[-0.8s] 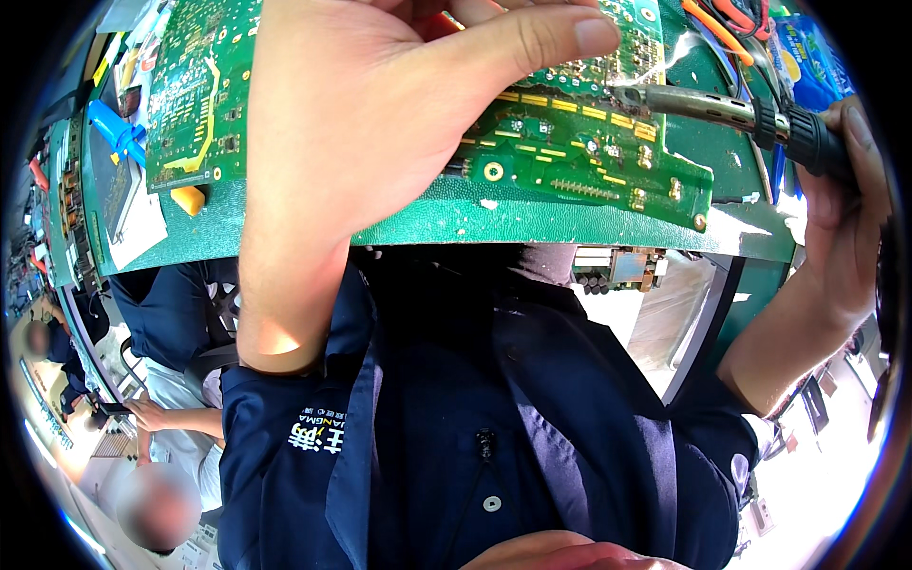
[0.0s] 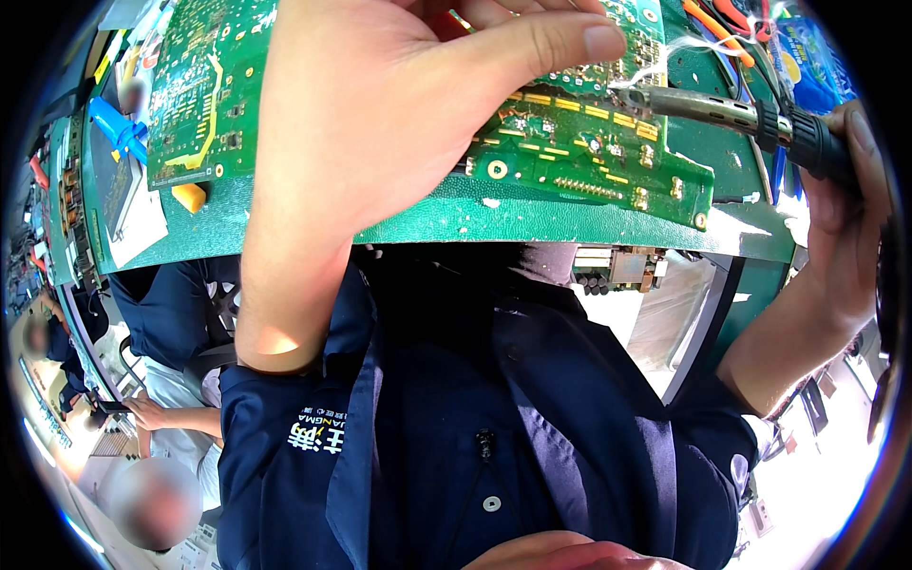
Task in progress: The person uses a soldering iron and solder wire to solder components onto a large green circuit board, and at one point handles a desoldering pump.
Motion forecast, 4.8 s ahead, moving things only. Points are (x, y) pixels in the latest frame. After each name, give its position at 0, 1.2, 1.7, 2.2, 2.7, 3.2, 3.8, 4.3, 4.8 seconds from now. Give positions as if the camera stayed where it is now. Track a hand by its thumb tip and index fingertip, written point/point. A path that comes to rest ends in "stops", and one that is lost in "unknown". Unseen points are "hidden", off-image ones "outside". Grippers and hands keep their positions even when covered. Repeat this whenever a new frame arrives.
blue desoldering pump with yellow end: (137, 141) (137, 141) (137, 141) (137, 141) (137, 141) (137, 141) (137, 141) (150, 132) (145, 167)
thin solder wire: (607, 73) (611, 74) (603, 77) (604, 78) (577, 73) (577, 73) hidden hidden hidden
left hand: (595, 30)/(585, 5) (597, 32)/(587, 7) (592, 36)/(581, 6) (597, 36)/(580, 4) outside (210, 21)/outside (219, 120)/(168, 67) (152, 119)/(139, 142) (126, 171)/(122, 151)

